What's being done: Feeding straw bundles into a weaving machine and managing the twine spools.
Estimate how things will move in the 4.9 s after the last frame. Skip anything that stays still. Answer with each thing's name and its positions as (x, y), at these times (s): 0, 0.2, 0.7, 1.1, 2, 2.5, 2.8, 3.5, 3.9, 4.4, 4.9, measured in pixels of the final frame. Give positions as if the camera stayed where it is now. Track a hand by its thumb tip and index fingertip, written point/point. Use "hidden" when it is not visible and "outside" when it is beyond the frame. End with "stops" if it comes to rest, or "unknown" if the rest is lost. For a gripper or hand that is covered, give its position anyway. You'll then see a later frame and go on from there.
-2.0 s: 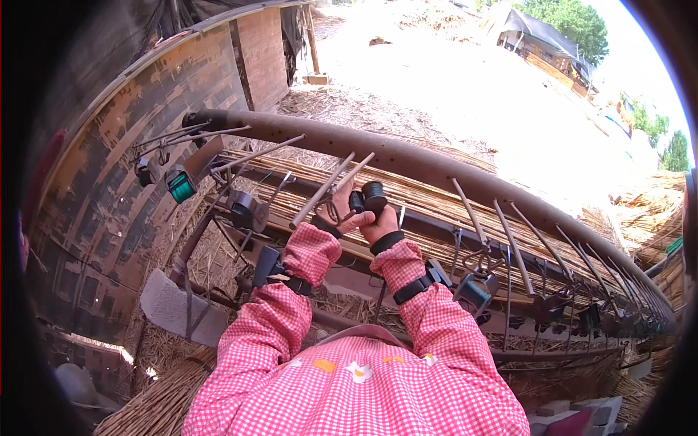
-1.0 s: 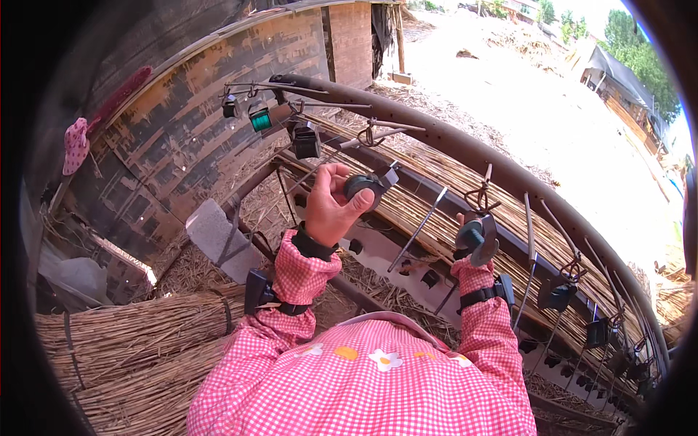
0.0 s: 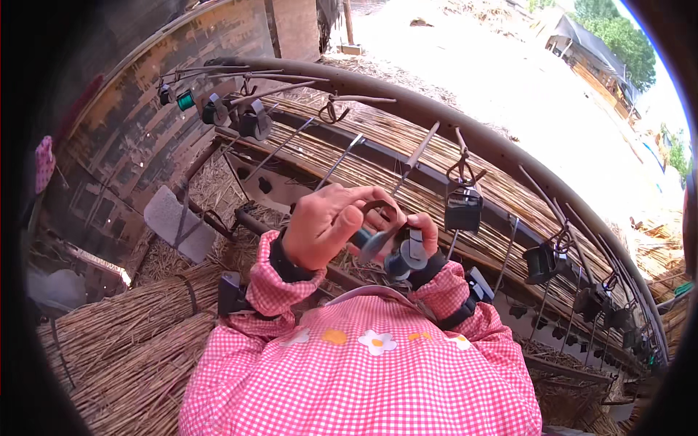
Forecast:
dark twine spool in metal holder: (374, 240) (304, 380) (395, 165) (372, 159) (253, 354) (406, 167) (381, 146) (324, 111) (340, 146) stops
dark twine spool in metal holder: (464, 209) (464, 209) (464, 209) (464, 209) (464, 209) (464, 209) (464, 209) (464, 209) (464, 209) (515, 214) (415, 422)
black twine spool: (406, 256) (348, 359) (414, 161) (394, 192) (278, 362) (425, 154) (389, 158) hidden hidden hidden hidden
black twine spool: hidden hidden hidden hidden hidden hidden hidden hidden hidden (438, 306) (440, 396)
left hand: (361, 193)/(375, 188) (355, 231)/(351, 219) (366, 177)/(378, 166) (384, 173)/(375, 129) (352, 248)/(366, 232) (372, 169)/(385, 157) (397, 170)/(384, 124) (350, 143)/(314, 94) (340, 188)/(373, 177) (497, 188)/(510, 209) (427, 274)/(425, 266)
right hand: (404, 214)/(381, 204) (327, 299)/(313, 337) (426, 151)/(406, 152) (392, 167)/(378, 179) (290, 353)/(260, 343) (430, 157)/(418, 152) (397, 153)/(385, 150) (421, 188)/(422, 187) (415, 215)/(412, 223) (455, 259)/(435, 250) (426, 359)/(369, 372)

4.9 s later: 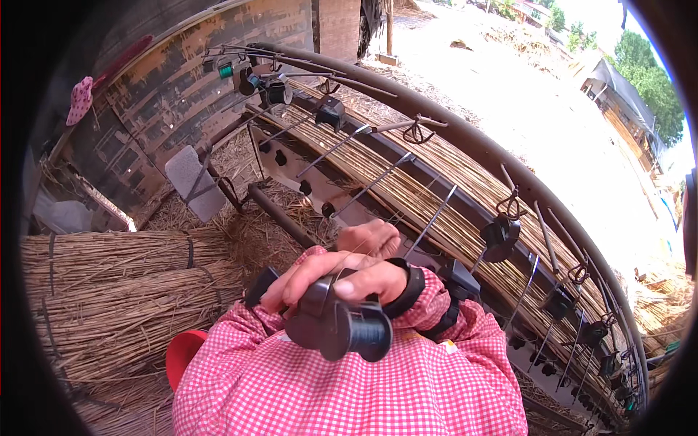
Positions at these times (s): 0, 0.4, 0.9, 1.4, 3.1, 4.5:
dark twine spool in metal holder: (316, 319) (431, 194) (421, 172) (305, 246) (399, 203) (418, 174)
black twine spool: (363, 331) (454, 191) hidden hidden hidden hidden
left hand: (393, 246)/(393, 239) (407, 224)/(418, 220) (426, 190)/(423, 151) (313, 267)/(309, 231) (401, 217)/(410, 183) (421, 283)/(410, 276)
right hand: (352, 281)/(303, 286) (457, 188)/(438, 184) (431, 187)/(420, 188) (439, 178)/(445, 178) (428, 192)/(419, 201) (392, 284)/(388, 285)

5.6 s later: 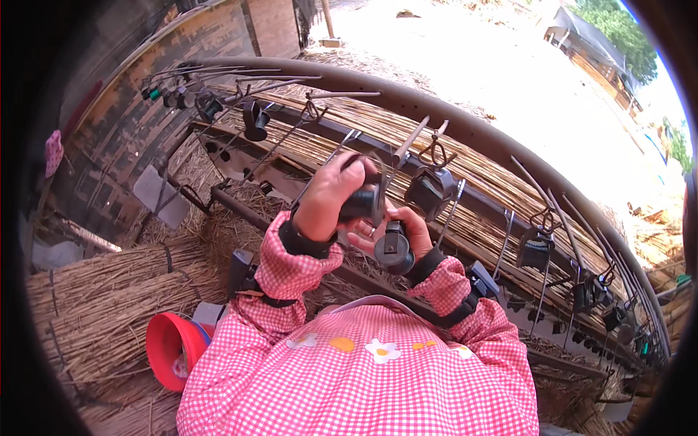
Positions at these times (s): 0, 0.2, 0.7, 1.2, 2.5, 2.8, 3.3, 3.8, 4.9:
dark twine spool in metal holder: (363, 202) (344, 272) (358, 193) (364, 148) (358, 209) (372, 149) (346, 188) (309, 171) (320, 158)
black twine spool: (394, 250) (375, 262) (383, 194) hidden (380, 190) (392, 153) hidden hidden hidden
left hand: (358, 165)/(378, 184) (296, 224)/(313, 230) (349, 220)/(358, 211) (374, 164)/(361, 135) (337, 199)/(339, 195) (351, 140)/(352, 135) (350, 196)/(349, 172) (318, 184)/(293, 151) outside
right hand: (396, 215)/(367, 192) (367, 225)/(337, 226) (384, 159)/(360, 171) (381, 155)/(362, 161) (381, 166)/(360, 173) (403, 146)/(392, 143) (398, 158)/(390, 156) (419, 193)/(425, 193) (406, 232)/(410, 232)

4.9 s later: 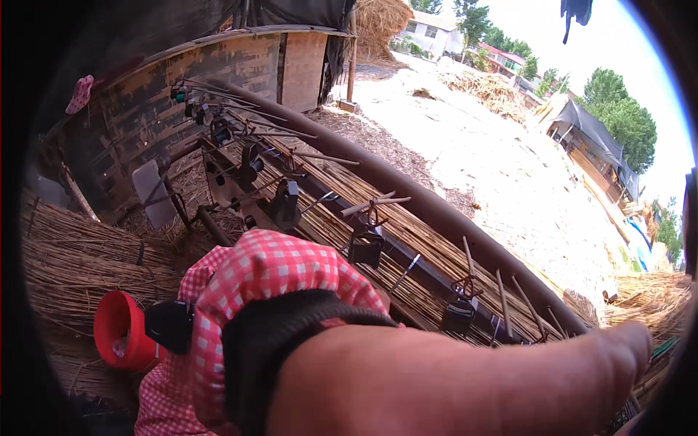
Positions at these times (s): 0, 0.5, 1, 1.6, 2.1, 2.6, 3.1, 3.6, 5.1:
dark twine spool in metal holder: (365, 245) (365, 245) (365, 245) (365, 245) (362, 244) (382, 336) (387, 313) (415, 230) (389, 271)
black twine spool: hidden hidden hidden hidden (385, 381) (387, 355) (398, 288) (422, 249) (408, 270)
right hand: (357, 292)/(362, 293) (336, 297)/(344, 296) (348, 306)/(364, 311) (357, 287)/(354, 281) (380, 335)/(365, 348) (436, 294)/(387, 299) (409, 262)/(382, 278) (424, 234)/(413, 228) (411, 257)/(394, 256)

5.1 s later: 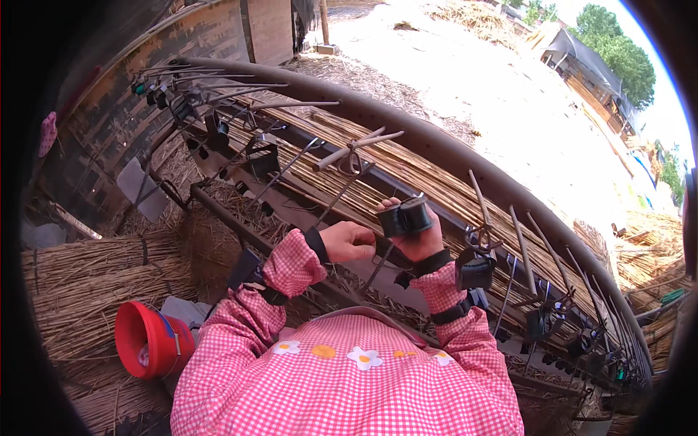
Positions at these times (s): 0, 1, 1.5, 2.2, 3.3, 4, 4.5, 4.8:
dark twine spool in metal holder: (393, 221) (350, 207) (345, 202) (355, 201) stops
dark twine spool in metal holder: (476, 268) (476, 268) (476, 268) (484, 306) (437, 204) (425, 209) (394, 308) (423, 374)
black twine spool: hidden hidden hidden (436, 333) (454, 208) (444, 210) hidden hidden
left hand: (368, 238)/(371, 233) (379, 229)/(346, 185) (332, 225)/(361, 197) (478, 265)/(488, 294) (439, 205)/(433, 178) (430, 219)/(435, 199) (387, 288)/(400, 285) (366, 384)/(425, 342)
right hand: (417, 200)/(397, 202) (412, 208)/(412, 203) (428, 238)/(424, 240) (446, 300)/(426, 289) (461, 210)/(453, 200) (434, 232)/(422, 241) (448, 201)/(443, 203) (445, 198)/(439, 206)

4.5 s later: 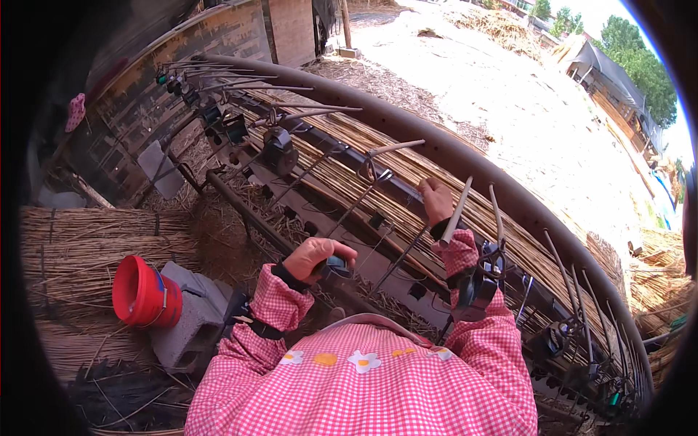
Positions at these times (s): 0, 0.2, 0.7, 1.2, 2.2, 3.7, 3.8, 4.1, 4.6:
dark twine spool in metal holder: (334, 267) (306, 306) (297, 322) (346, 394) (402, 185) (355, 206) (344, 210) (378, 213) (378, 213)
dark twine spool in metal holder: (478, 288) (478, 288) (478, 288) (478, 288) (478, 288) (478, 288) (478, 288) (482, 293) (458, 370)
black twine spool: hidden hidden hidden hidden hidden hidden hidden (430, 334) (485, 322)
left hand: (330, 247)/(352, 253) (258, 306)/(334, 289) (279, 352)/(302, 279) (313, 249)/(323, 240) (421, 204)/(401, 165) (324, 208)/(362, 195) (325, 210)/(369, 199) (469, 301)/(490, 263) (464, 355)/(457, 311)
right hand: (422, 184)/(419, 188) (426, 185)/(423, 194) (417, 187)/(387, 182) (315, 349)/(295, 365) (417, 190)/(405, 183) (435, 250)/(436, 251) (433, 255)/(431, 257) (441, 303)/(429, 301) (503, 300)/(467, 291)

